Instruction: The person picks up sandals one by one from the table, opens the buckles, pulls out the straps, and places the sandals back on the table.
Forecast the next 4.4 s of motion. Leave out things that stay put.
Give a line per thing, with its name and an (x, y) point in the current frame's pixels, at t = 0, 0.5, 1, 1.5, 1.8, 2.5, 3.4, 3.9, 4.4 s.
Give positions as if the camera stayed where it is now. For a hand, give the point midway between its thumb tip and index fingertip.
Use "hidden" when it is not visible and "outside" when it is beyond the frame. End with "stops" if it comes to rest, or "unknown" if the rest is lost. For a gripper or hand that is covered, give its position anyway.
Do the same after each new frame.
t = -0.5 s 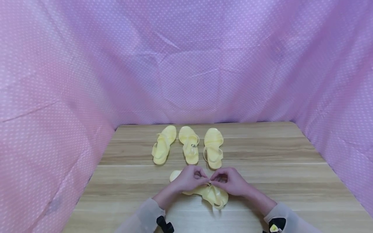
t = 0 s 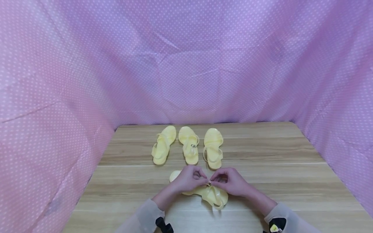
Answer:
left hand: (207, 183) (214, 176) (206, 193) (204, 193) (204, 192) (205, 188) (203, 188) (204, 187) (205, 184)
right hand: (210, 185) (217, 175) (208, 185) (208, 186) (208, 185) stops

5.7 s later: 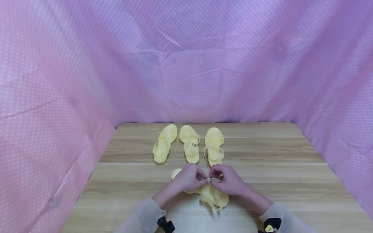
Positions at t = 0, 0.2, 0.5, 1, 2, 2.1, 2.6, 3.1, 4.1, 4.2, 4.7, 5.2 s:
left hand: (207, 184) (206, 185) (208, 182) (205, 184) (207, 183) (206, 183) (208, 182) (208, 182) (205, 181) (204, 180) (188, 170) (182, 171)
right hand: (210, 182) (210, 182) (210, 182) (210, 183) (211, 182) (210, 182) (211, 183) (210, 182) (210, 182) (210, 182) (213, 193) (212, 197)

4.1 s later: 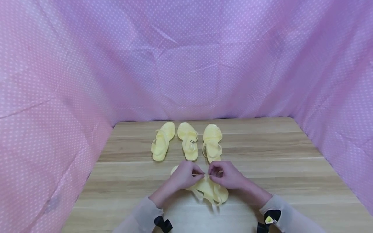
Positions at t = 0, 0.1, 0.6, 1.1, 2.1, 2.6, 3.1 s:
pale yellow sandal: (202, 185) (202, 185) (202, 183) (201, 182) (223, 149) (242, 146) (247, 155)
left hand: (203, 178) (203, 177) (186, 168) (181, 168) (209, 127) (234, 125) (244, 139)
right hand: (209, 179) (209, 179) (211, 190) (211, 194) (235, 164) (249, 159) (253, 169)

